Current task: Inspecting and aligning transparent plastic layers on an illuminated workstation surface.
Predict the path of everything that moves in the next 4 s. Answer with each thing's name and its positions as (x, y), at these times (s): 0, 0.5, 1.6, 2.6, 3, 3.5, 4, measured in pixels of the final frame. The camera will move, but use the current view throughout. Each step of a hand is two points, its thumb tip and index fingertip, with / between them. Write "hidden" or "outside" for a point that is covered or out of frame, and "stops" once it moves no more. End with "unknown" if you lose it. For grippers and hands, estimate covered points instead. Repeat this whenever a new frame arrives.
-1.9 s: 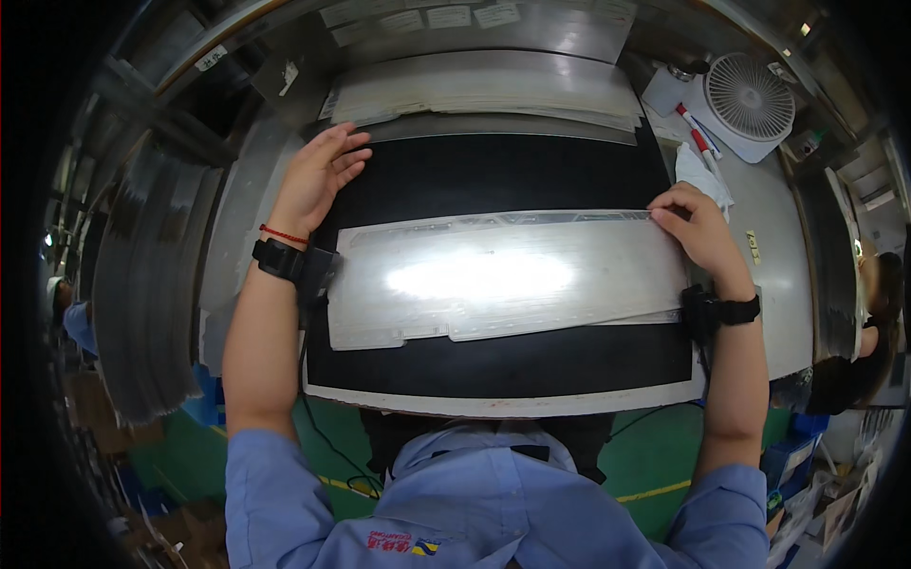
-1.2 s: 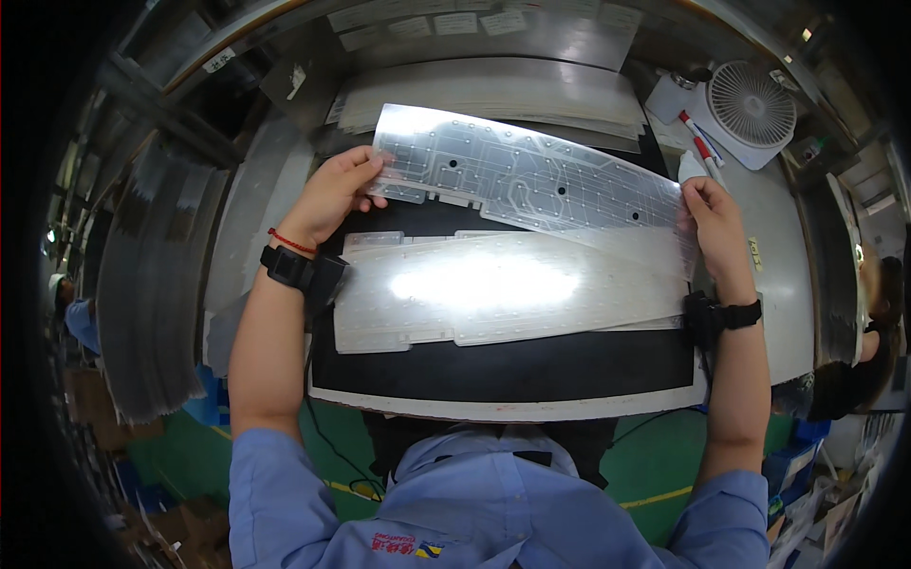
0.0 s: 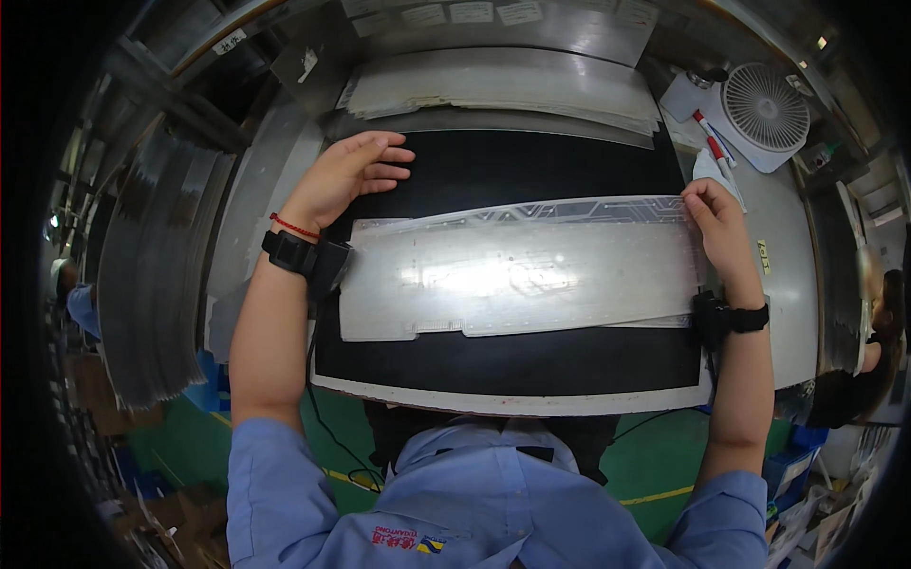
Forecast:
transparent circuit film sheet: (524, 262) (543, 241) (542, 242) (554, 190) (543, 162) (503, 79) (503, 79)
left hand: (385, 139)/(401, 139) (423, 244)/(417, 235) (423, 236)/(416, 233) (398, 156)/(409, 161) (368, 134)/(381, 133) (348, 123)/(362, 117) (427, 227)/(438, 209)
right hand: (687, 196)/(683, 199) (706, 186)/(700, 187) (704, 186)/(699, 187) (714, 184)/(708, 186) (707, 180)/(699, 172) (662, 254)/(658, 219) (684, 201)/(678, 197)

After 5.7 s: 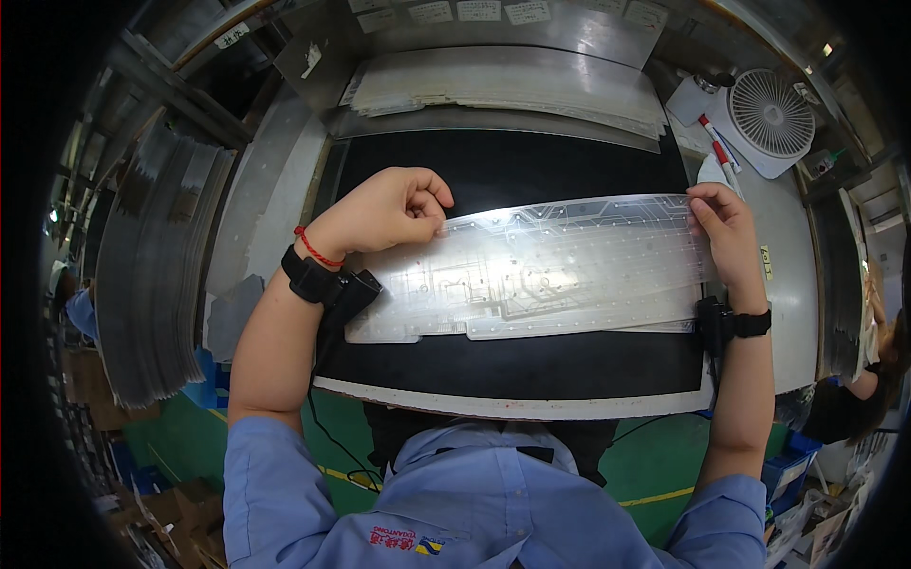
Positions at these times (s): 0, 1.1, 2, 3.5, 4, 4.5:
transparent circuit film sheet: (530, 265) (551, 167) (505, 79) stops
transparent circuit film sheet: hidden (522, 282) (526, 272) (541, 259) stops
left hand: (435, 224)/(444, 211) (386, 137)/(395, 142) (409, 158)/(420, 157) (444, 243)/(452, 221) stops

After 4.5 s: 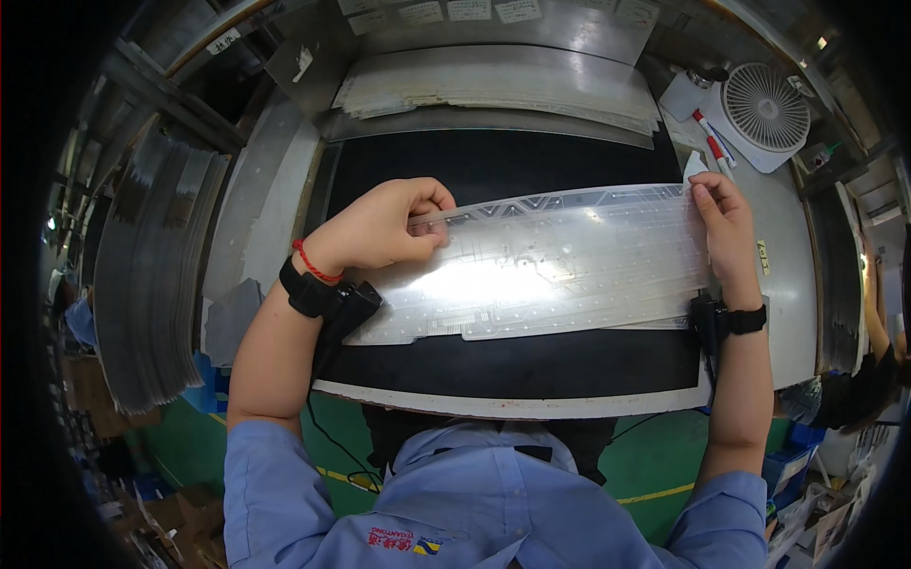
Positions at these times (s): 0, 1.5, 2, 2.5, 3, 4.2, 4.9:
transparent circuit film sheet: (535, 257) (532, 253) (535, 236) (531, 245) stops
left hand: (435, 242)/(444, 223) (439, 199)/(432, 200) (390, 143)/(396, 159) (436, 217)/(427, 200) (425, 180)/(415, 192) (433, 291)/(427, 270) (434, 289)/(428, 268)

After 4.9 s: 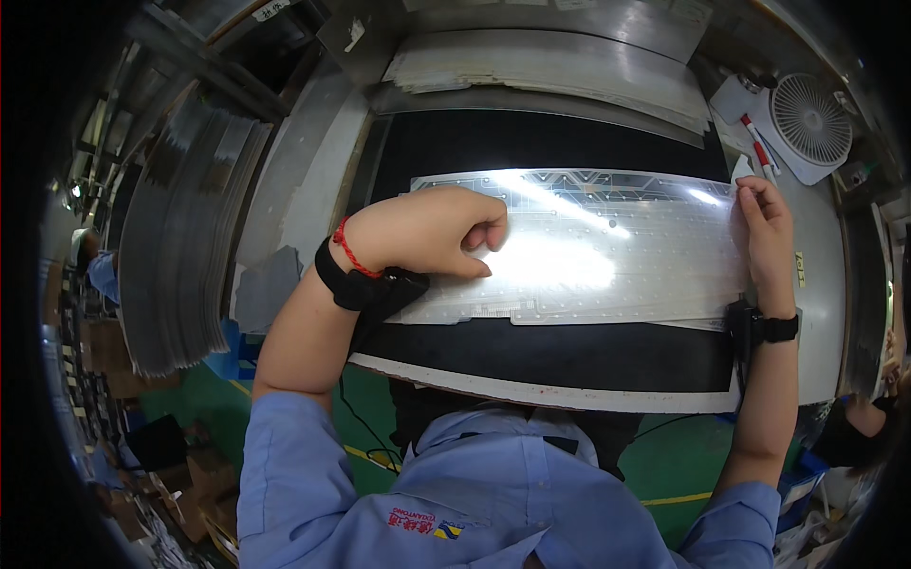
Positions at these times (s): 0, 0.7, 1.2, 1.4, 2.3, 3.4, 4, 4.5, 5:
transparent circuit film sheet: (575, 238) (577, 237) (574, 239) (580, 236) (590, 151) (584, 178) (588, 143) (554, 64) (554, 64)
left hand: (482, 268)/(478, 246) (489, 275)/(482, 239) (487, 281)/(485, 230) (484, 216)/(488, 208) (444, 117)/(454, 119) (434, 110)/(455, 125) (414, 105)/(430, 110) (424, 106)/(431, 98) (463, 196)/(474, 178)

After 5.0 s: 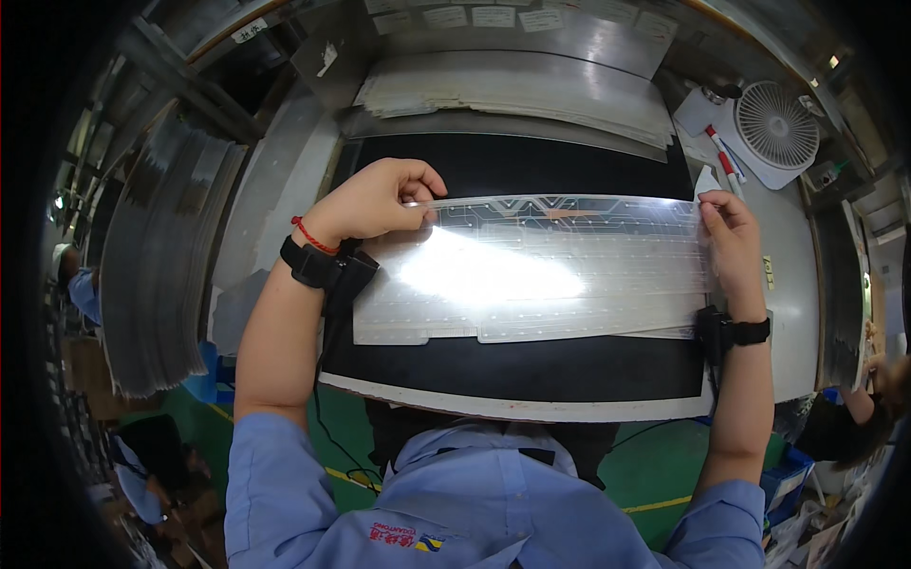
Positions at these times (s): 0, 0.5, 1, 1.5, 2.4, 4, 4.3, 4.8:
transparent circuit film sheet: (538, 259) (539, 260) (540, 258) (549, 244) (528, 84) stops
transparent circuit film sheet: hidden hidden hidden hidden (532, 286) (549, 191) (541, 177) (542, 171)
left hand: (429, 219)/(440, 201) (431, 219)/(438, 196) (438, 204)/(441, 197) (401, 151)/(400, 133) (356, 111)/(373, 110) (393, 136)/(404, 139) (381, 131)/(391, 133) (379, 129)/(389, 133)

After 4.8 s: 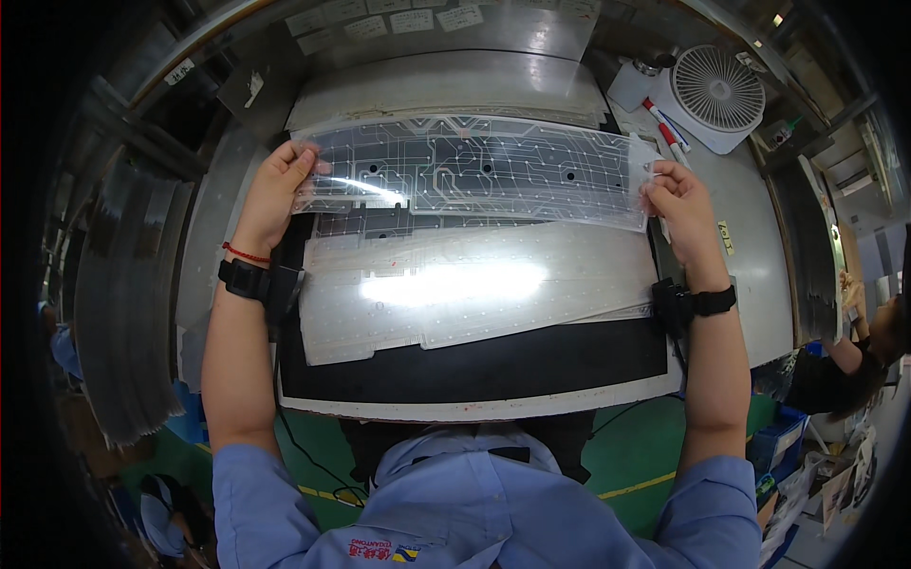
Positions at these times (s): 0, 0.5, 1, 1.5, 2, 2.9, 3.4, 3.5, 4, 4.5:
transparent circuit film sheet: (473, 168) (475, 166) (475, 165) (473, 162) (474, 164) (448, 95) (442, 87) stops
left hand: (309, 150)/(319, 152) (309, 148)/(320, 148) (307, 149)/(319, 149) (308, 149)/(320, 149) (309, 150)/(320, 151) (285, 140)/(300, 130) (296, 141)/(311, 147) (300, 141)/(316, 149) (395, 265)/(392, 248) (400, 260)/(394, 256)
right hand: (648, 187)/(646, 171) (647, 186)/(644, 173) (647, 185)/(643, 172) (656, 174)/(647, 162) (649, 177)/(645, 162) (650, 177)/(648, 155) (629, 205)/(622, 192) (632, 196)/(626, 191) (634, 187)/(625, 186) (632, 186)/(623, 185)

